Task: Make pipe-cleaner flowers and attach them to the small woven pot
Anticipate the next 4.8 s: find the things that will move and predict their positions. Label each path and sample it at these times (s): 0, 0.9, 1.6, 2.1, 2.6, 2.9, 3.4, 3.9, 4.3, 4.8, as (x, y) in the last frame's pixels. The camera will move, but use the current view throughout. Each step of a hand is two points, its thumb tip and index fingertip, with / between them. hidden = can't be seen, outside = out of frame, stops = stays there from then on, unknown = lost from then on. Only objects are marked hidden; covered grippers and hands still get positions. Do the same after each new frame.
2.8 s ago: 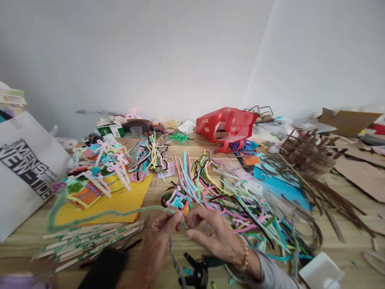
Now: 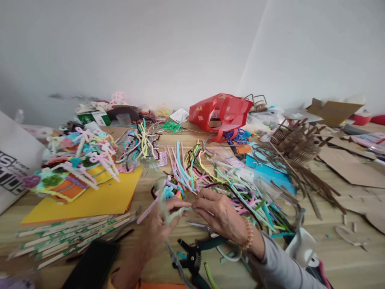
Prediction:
light green pipe cleaner: (171, 214) (182, 241) (185, 250) (184, 244) (190, 244) (190, 243) (189, 244) (189, 256) (192, 247) (194, 245)
left hand: (187, 213)/(191, 210) (189, 213)/(191, 217) (189, 215)/(191, 218) (190, 209)/(188, 219) (195, 208)/(192, 218) (193, 206)/(193, 215) (194, 209)/(192, 217) (191, 214)/(193, 222) (196, 210)/(194, 221) (196, 210)/(196, 215)
right hand: (196, 210)/(193, 214) (193, 212)/(197, 214) (191, 204)/(194, 210) (192, 205)/(193, 209) (193, 204)/(191, 206) (194, 206)/(191, 203) (195, 202)/(196, 209) (193, 210)/(195, 214) (195, 210)/(198, 212) (196, 207)/(196, 209)

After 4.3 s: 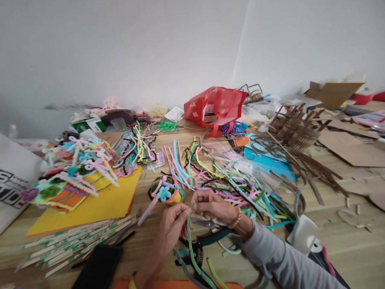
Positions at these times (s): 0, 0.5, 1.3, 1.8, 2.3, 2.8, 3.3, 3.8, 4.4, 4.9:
light green pipe cleaner: (191, 245) (192, 243) (197, 233) (191, 245) (196, 222) (203, 208) (202, 181) (156, 199) (191, 235) (187, 238)
left hand: (193, 208)/(192, 219) (193, 208)/(193, 212) (186, 201)/(184, 206) (186, 203)/(191, 208) (179, 189)/(176, 192) (187, 192)/(184, 198) (189, 199)/(192, 200) (190, 208)/(200, 204) (191, 208)/(186, 216) (188, 212)/(184, 219)
right hand: (192, 208)/(196, 209) (192, 205)/(193, 206) (192, 220)/(190, 211) (189, 234)/(191, 230) unknown

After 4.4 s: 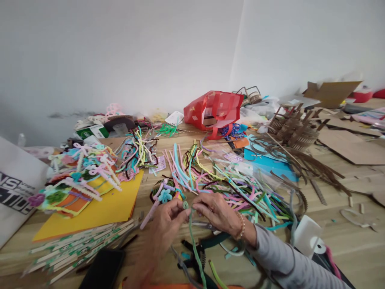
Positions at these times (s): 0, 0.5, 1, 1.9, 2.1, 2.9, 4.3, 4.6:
light green pipe cleaner: (192, 237) (189, 240) (184, 244) (187, 245) (182, 247) (185, 223) (188, 246) (189, 244)
left hand: (191, 210)/(187, 218) (189, 214)/(185, 222) (193, 226)/(190, 232) (190, 218)/(189, 224) (192, 222)/(190, 228) (190, 225)/(189, 231) (183, 221)/(181, 220) (182, 219)/(181, 218)
right hand: (194, 207)/(193, 212) (191, 213)/(190, 215) (192, 223)/(191, 226) (190, 221)/(192, 223) (190, 223)/(192, 226) (188, 215)/(198, 227) (191, 235)/(186, 231) (187, 238)/(179, 238)

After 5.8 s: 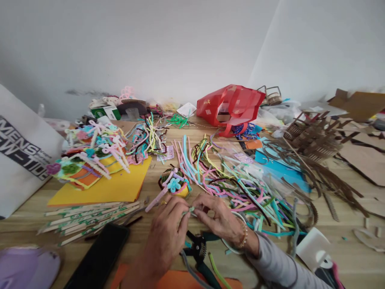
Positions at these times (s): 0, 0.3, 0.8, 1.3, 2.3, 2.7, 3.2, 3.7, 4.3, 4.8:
light green pipe cleaner: (191, 210) (187, 211) (188, 209) (185, 208) (192, 218) (186, 216) (190, 220) (198, 225) (195, 207) (189, 209)
left hand: (186, 211)/(191, 218) (184, 214)/(184, 219) (186, 211)/(188, 214) (187, 210)/(188, 215) (183, 219)/(192, 218) (188, 218)/(185, 228) (195, 208)/(192, 207) (190, 203)/(185, 200) (189, 219)/(200, 222) (186, 209)/(191, 216)
right hand: (195, 211)/(192, 213) (195, 212)/(191, 216) (193, 213)/(193, 214) (193, 213)/(192, 217) (192, 212)/(194, 217) (192, 218)/(193, 221) (196, 206)/(196, 204) (196, 217)/(189, 215) (196, 206)/(194, 210) (196, 210)/(193, 216)

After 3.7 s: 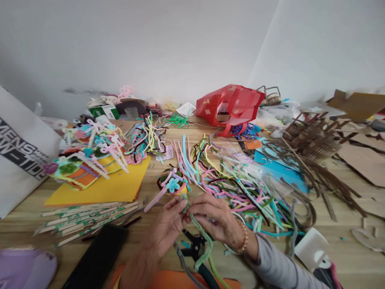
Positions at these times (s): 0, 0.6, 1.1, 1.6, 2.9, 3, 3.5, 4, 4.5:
light green pipe cleaner: (197, 226) (194, 207) (188, 209) (183, 216) (192, 212) (188, 211) (187, 219) (188, 219) (185, 213)
left hand: (189, 204)/(184, 201) (188, 219)/(199, 223) (185, 209)/(190, 216) (186, 213)/(181, 221) (186, 212)/(189, 218) (186, 211)/(186, 216) (191, 216)/(188, 214) (192, 215)/(189, 220) (186, 207)/(184, 206)
right hand: (195, 218)/(188, 216) (195, 206)/(193, 211) (195, 210)/(192, 216) (193, 214)/(189, 218) (192, 207)/(197, 219) (192, 209)/(195, 219) (191, 213)/(194, 218) (193, 212)/(194, 219) (197, 225)/(191, 218)

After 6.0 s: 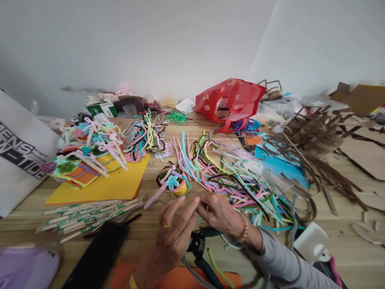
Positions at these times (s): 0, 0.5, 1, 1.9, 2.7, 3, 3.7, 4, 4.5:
light green pipe cleaner: (191, 207) (194, 210) (187, 208) (187, 209) (195, 215) (189, 211) (186, 209) (185, 208) (188, 205)
left hand: (189, 219)/(200, 218) (187, 214)/(197, 213) (187, 209)/(186, 211) (189, 210)/(185, 209) (189, 216)/(197, 221) (190, 212)/(190, 217) (188, 210)/(186, 213) (188, 209)/(186, 212) (194, 210)/(192, 208)
right hand: (198, 204)/(202, 214) (194, 208)/(195, 214) (193, 210)/(195, 213) (192, 207)/(194, 211) (192, 205)/(196, 217) (192, 207)/(195, 213) (191, 212)/(193, 217) (191, 212)/(192, 218) (193, 203)/(194, 206)

